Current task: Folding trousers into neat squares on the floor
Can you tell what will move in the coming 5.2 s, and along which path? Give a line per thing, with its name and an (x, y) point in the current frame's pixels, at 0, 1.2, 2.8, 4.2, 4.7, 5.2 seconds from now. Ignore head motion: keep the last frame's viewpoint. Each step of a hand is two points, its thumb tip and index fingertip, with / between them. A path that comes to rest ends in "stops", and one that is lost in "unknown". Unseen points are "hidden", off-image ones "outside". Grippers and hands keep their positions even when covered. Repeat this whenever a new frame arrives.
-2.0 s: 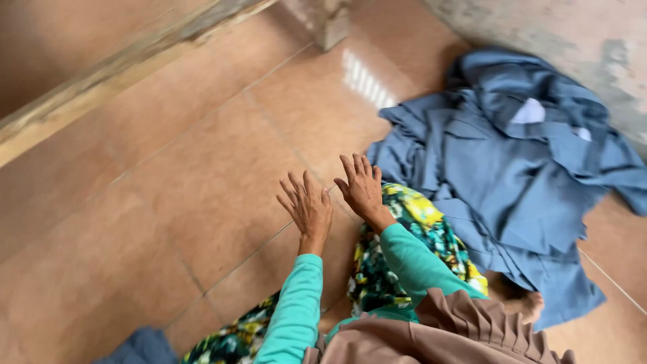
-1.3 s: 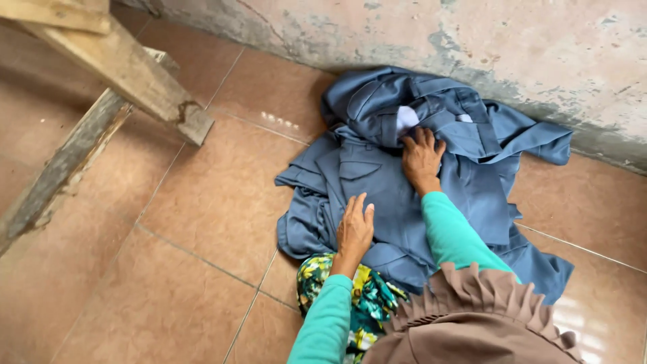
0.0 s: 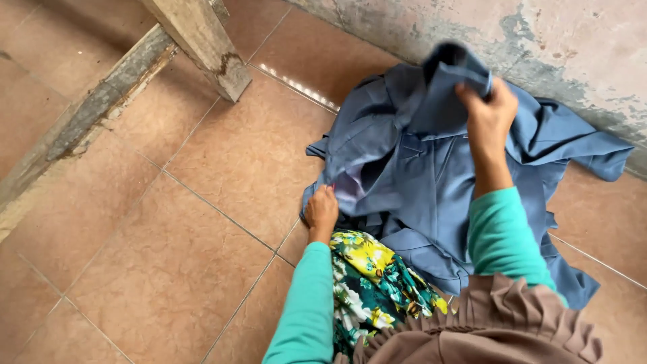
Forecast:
blue-grey trousers: (404, 131) (310, 206) (177, 350) outside outside outside
left hand: (331, 187)/(329, 189) (225, 287)/(229, 281) (189, 362)/(213, 353) outside outside outside
right hand: (460, 88)/(472, 90) (232, 289)/(231, 269) (230, 347)/(220, 341) (297, 239)/(306, 220) (210, 226)/(215, 219) (284, 248)/(289, 235)

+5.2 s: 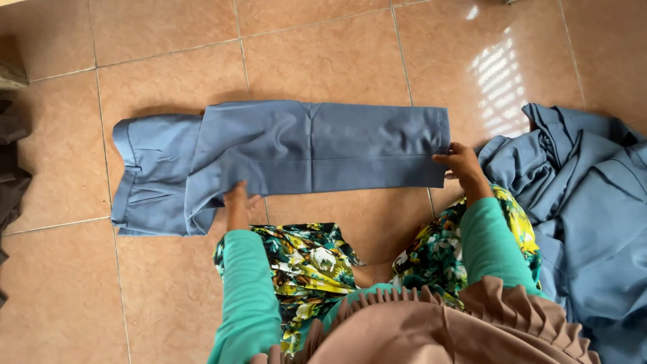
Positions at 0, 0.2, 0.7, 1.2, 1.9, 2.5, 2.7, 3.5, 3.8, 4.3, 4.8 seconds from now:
blue-grey trousers: (283, 154) (282, 154) (297, 145) (292, 143) (288, 158) (286, 160) (294, 160) (284, 172) stops
left hand: (246, 179)/(243, 190) (270, 183)/(261, 193) (257, 187)/(257, 194) (245, 177)/(248, 184) (233, 184)/(231, 193) (328, 173)/(325, 161) (343, 174)/(336, 159) (280, 168)/(300, 173) (305, 182)/(288, 172) (323, 185)/(314, 161) (312, 188)/(302, 166)
right hand: (433, 157)/(441, 150) (428, 165)/(439, 152) (459, 90)/(466, 79) (455, 96)/(457, 92) (467, 167)/(469, 157) (440, 165)/(457, 161) (458, 145)/(469, 136) (342, 182)/(347, 149) (387, 175)/(389, 161) (342, 177)/(340, 159) (400, 166)/(413, 145)

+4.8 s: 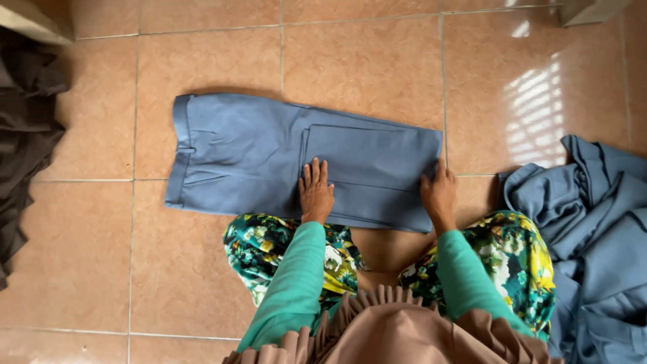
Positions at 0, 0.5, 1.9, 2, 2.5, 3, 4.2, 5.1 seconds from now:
blue-grey trousers: (303, 162) (326, 163) (368, 152) (366, 153) (346, 169) (355, 144) (363, 148) (363, 154)
left hand: (330, 187)/(323, 163) (353, 196)/(342, 176) (313, 186)/(287, 177) (320, 191)/(294, 183) (316, 204)/(310, 190) (374, 128)/(363, 105) (296, 190)/(292, 187) (357, 207)/(356, 214)
right hand: (422, 178)/(439, 160) (447, 188)/(453, 184) (388, 207)/(398, 184) (380, 216)/(397, 186) (397, 225)/(388, 195) (395, 193)/(397, 188) (409, 223)/(413, 221) (398, 232)/(406, 215)

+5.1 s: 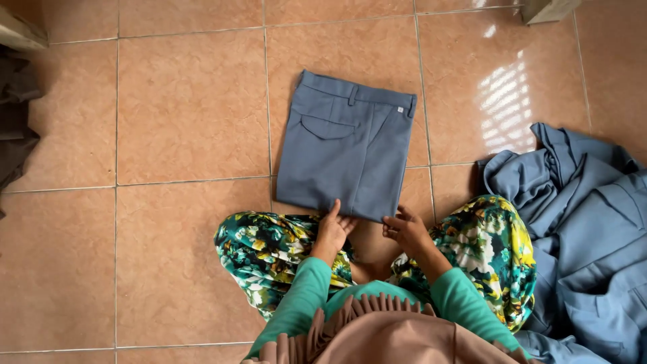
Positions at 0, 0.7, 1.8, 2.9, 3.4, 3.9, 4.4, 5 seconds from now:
blue-grey trousers: (346, 147) (322, 175) (166, 257) (167, 260) (160, 267) stops
left hand: (342, 197)/(342, 206) (279, 193)/(268, 187) (185, 293)/(152, 305) (219, 250)/(214, 252) (199, 217)/(180, 215) (251, 166)/(236, 161) (307, 156)/(291, 148) (487, 184)/(484, 161)
right hand: (383, 219)/(390, 203) (377, 136)/(387, 142) (215, 199)/(209, 184) (228, 192)/(229, 186) (211, 209)/(191, 188) (283, 171)/(279, 144) (329, 165)/(334, 137) (497, 200)/(526, 183)

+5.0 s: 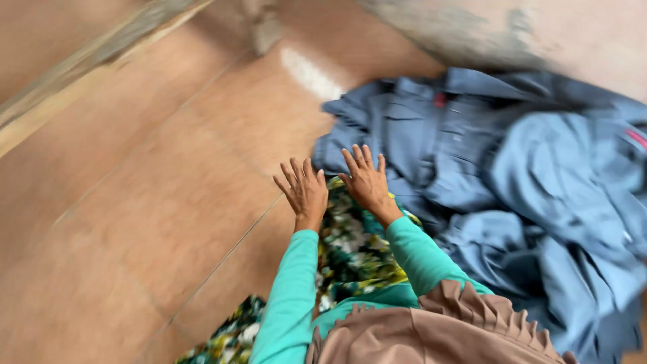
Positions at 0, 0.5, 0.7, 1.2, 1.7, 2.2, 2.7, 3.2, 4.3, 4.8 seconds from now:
blue-grey trousers: (571, 187) (571, 187) (582, 200) (527, 199) (523, 201) (534, 167) (454, 174) (428, 171) (293, 193) (264, 210)
left hand: (322, 174)/(307, 162) (449, 185)/(443, 167) (459, 193)/(453, 178) (400, 174)/(386, 167) (420, 239)/(453, 225) (375, 192)/(366, 187) (291, 223)/(278, 219) (282, 207)/(296, 210) (142, 289)/(146, 310) (150, 316)/(172, 329)
right hand: (339, 177)/(344, 152) (502, 210)/(539, 179) (531, 217)/(551, 190) (413, 209)/(419, 185) (517, 231)/(550, 222) (469, 150)/(466, 137) (323, 221)/(316, 220) (326, 216)/(316, 204) (261, 262)/(224, 247) (239, 264)/(227, 256)

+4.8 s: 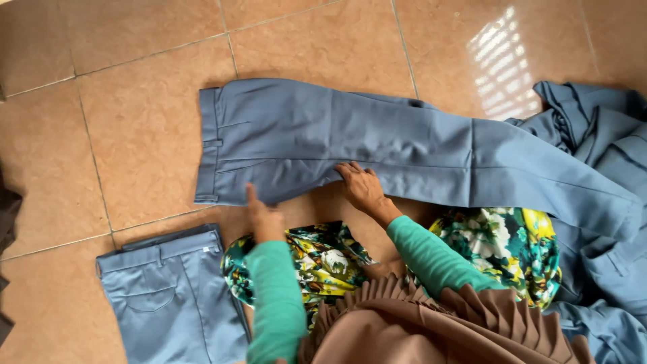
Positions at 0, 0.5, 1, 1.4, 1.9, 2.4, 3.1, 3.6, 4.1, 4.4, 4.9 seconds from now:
blue-grey trousers: (404, 152) (351, 148) (281, 156) (271, 154) (263, 126) (264, 156) (312, 158) (295, 162) (283, 157) (283, 155) (351, 149)
left hand: (249, 176)/(253, 195) (255, 164)/(274, 176) (236, 194)/(247, 207) (281, 158)/(285, 161) (210, 136)/(204, 150) (289, 182)/(291, 188) (357, 169)/(353, 157) (351, 163)/(358, 160) (296, 178)/(284, 166) (287, 184)/(272, 167) (363, 183)/(353, 162)
right hand: (342, 183)/(335, 168) (372, 186)/(359, 173) (383, 185)/(368, 171) (417, 177)/(406, 157) (443, 126)/(424, 111) (430, 163)/(450, 153) (487, 147)/(493, 133) (386, 147)/(398, 116) (406, 167)/(414, 150) (398, 172)/(407, 163) (474, 137)/(487, 137)

